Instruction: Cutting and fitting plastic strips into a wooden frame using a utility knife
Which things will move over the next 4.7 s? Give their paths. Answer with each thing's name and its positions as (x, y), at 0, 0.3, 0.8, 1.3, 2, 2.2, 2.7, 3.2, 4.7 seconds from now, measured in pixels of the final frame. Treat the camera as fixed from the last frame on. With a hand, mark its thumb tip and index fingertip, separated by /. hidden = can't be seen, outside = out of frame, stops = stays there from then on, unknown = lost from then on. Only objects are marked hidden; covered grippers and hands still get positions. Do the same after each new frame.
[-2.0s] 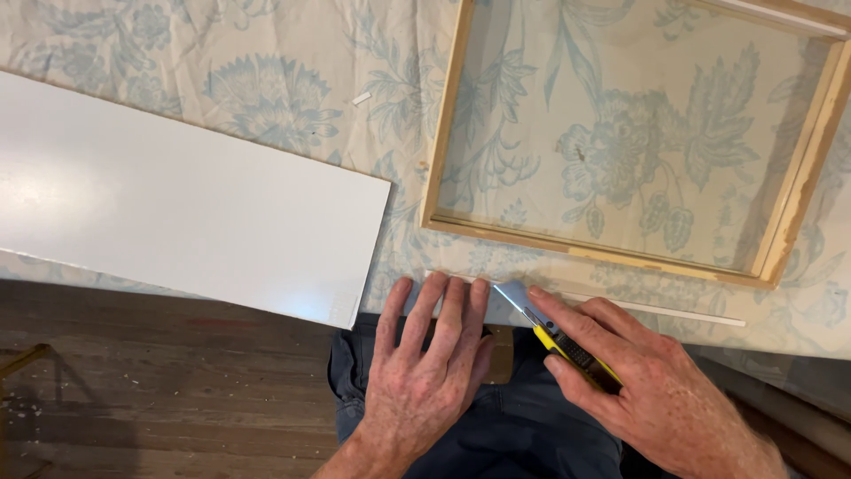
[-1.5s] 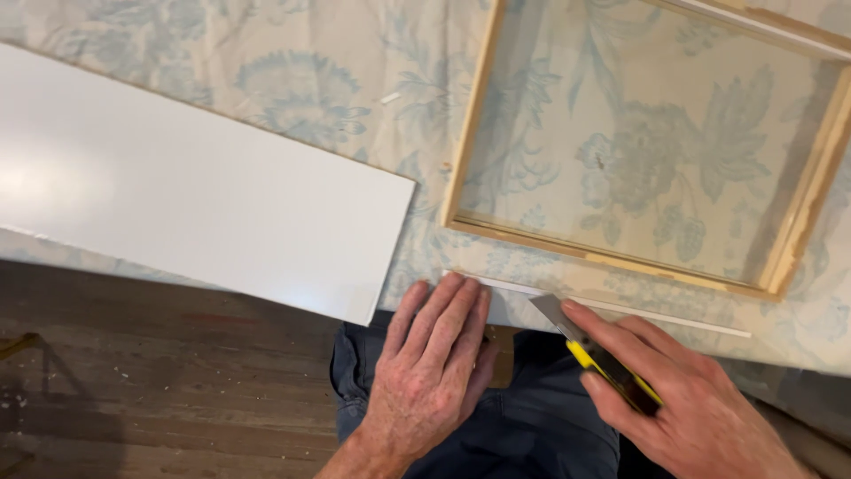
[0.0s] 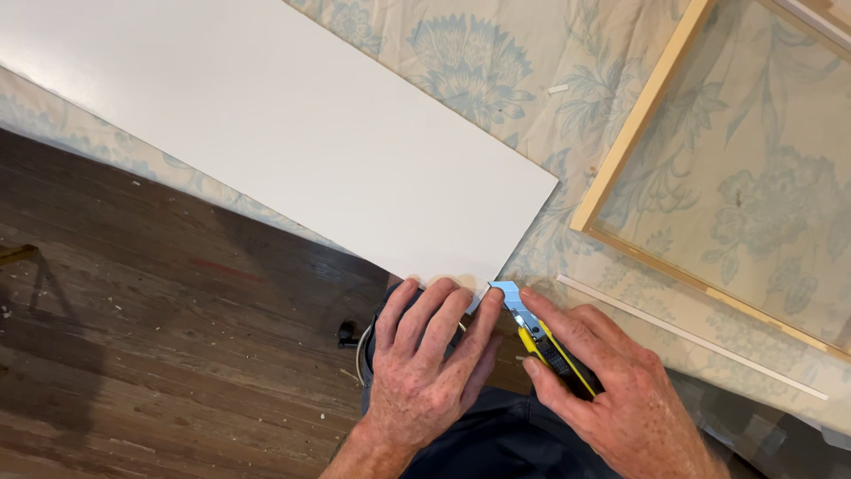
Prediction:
left hand: (497, 329)/(497, 294) (499, 331)/(498, 294) (502, 331)/(498, 293) (502, 330)/(493, 287) (490, 324)/(481, 294) (489, 320)/(483, 290) (494, 316)/(491, 284) (490, 317)/(481, 282) (486, 316)/(483, 286)

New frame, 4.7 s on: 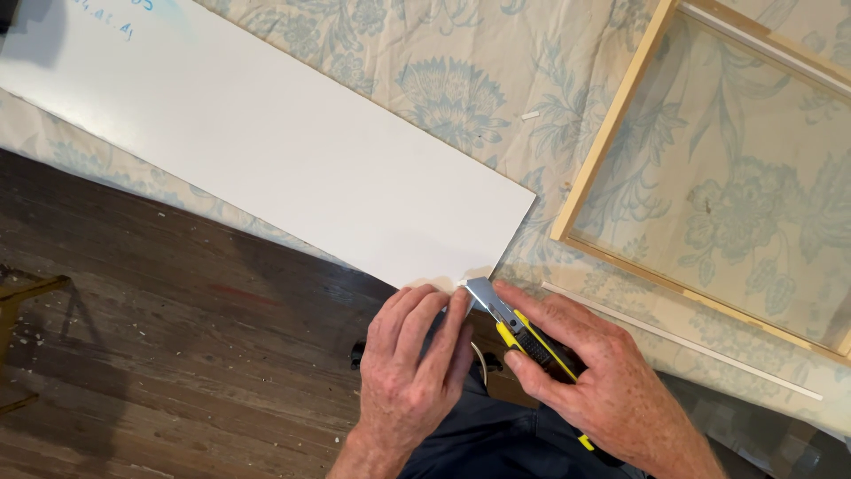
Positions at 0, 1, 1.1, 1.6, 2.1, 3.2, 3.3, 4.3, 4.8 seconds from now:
yellow and black utility knife: (529, 341) (664, 402) (729, 430) outside outside outside outside outside outside
small white piece of tape: (463, 283) (564, 324) (613, 349) (759, 401) (747, 387) (745, 378) (748, 378) (761, 380) (770, 382)
left hand: (468, 323)/(463, 295) (521, 346)/(515, 330) (569, 375)/(565, 361) (729, 431)/(750, 403) (734, 415)/(746, 387) (721, 406)/(745, 383) (723, 406)/(748, 383) (718, 406)/(749, 382) (732, 403)/(761, 382)
right hand: (511, 358)/(491, 288) (610, 412)/(599, 333) (658, 439)/(653, 360) (775, 478)/(792, 414) (768, 462)/(783, 406) (773, 453)/(778, 390) (776, 454)/(783, 392) (788, 454)/(792, 388) (791, 454)/(797, 389)

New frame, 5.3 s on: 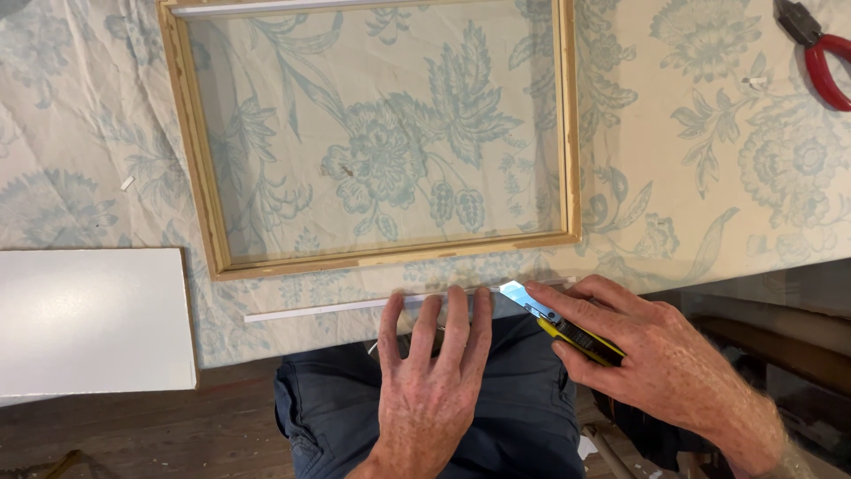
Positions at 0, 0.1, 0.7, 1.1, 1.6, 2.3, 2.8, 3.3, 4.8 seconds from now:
yellow and black utility knife: (569, 329) (570, 329) (566, 327) (590, 327) (594, 331) (677, 281) (698, 181) (721, 214) (721, 214)
long white plastic strip: (411, 298) (411, 298) (411, 298) (411, 298) (411, 298) (411, 298) (412, 293) (569, 455) outside
left hand: (475, 327)/(480, 292) (476, 326)/(480, 292) (475, 328)/(482, 291) (476, 326)/(488, 291) (499, 340)/(492, 287) (515, 348)/(494, 289) (438, 307)/(460, 308) outside/(603, 464) outside
right hand: (560, 345)/(523, 284) (560, 345)/(522, 284) (561, 345)/(523, 279) (580, 345)/(547, 279) (587, 349)/(557, 280) (668, 311)/(675, 227) (696, 210)/(734, 149) outside outside

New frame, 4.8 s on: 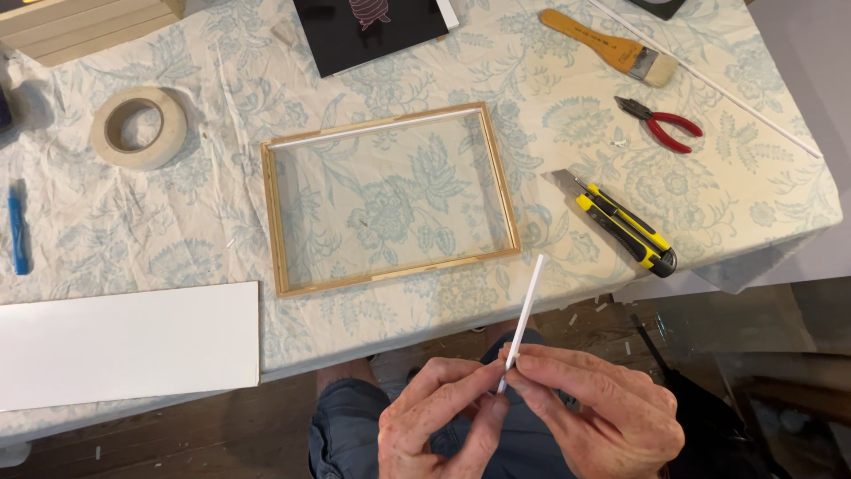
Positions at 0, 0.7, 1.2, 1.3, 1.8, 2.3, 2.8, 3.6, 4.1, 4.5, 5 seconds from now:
long white plastic strip: (508, 369) (484, 362) (465, 351) (461, 350) (425, 335) (386, 317) (332, 291) (288, 301) (320, 300) (325, 293) (333, 294)
left hand: (503, 397)/(504, 367) (483, 372)/(484, 335) (458, 360)/(464, 330) (454, 360)/(459, 329) (414, 328)/(420, 299) (369, 305)/(375, 272) (317, 307)/(321, 262) (274, 328)/(271, 270) (298, 322)/(304, 269) (314, 321)/(318, 267) (324, 322)/(319, 273)
right hand: (508, 377)/(519, 363) (540, 351)/(535, 345) (639, 137)/(639, 144) (638, 134)/(635, 141) (631, 156)/(638, 161) (541, 314)/(538, 298) (418, 443)/(416, 432) outside/(423, 467) (420, 467)/(422, 460) (415, 473)/outside (414, 472)/outside

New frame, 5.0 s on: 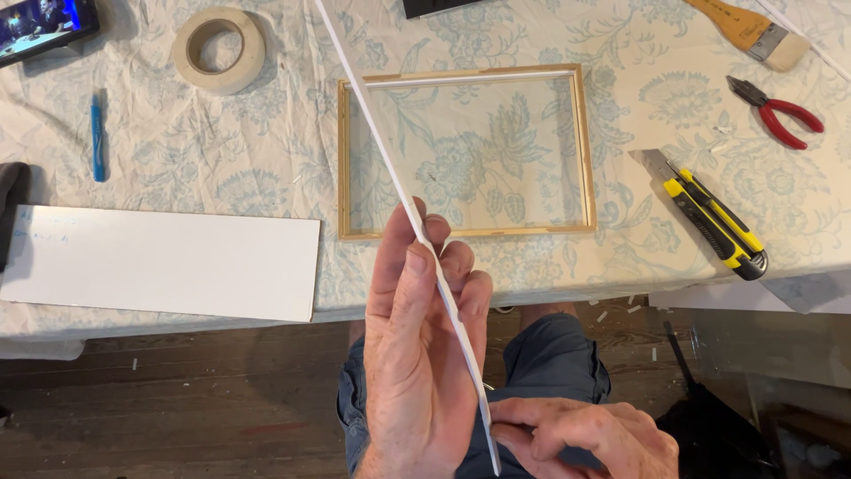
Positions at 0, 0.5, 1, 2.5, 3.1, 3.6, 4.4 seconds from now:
long white plastic strip: (419, 236) (428, 243) (436, 246) (462, 213) (393, 228) (338, 285) (339, 275)
left hand: (418, 260)/(414, 210) (425, 260)/(420, 208) (429, 247)/(426, 202) (499, 332)/(517, 296) (516, 366)/(521, 357) (499, 379)/(492, 355) (502, 369)/(500, 361)
right hand: (484, 426)/(534, 455) (500, 410)/(546, 456) (502, 412)/(542, 431) (530, 374)/(540, 362) (547, 385)/(534, 380) (531, 418)/(539, 385) (525, 396)/(525, 387)

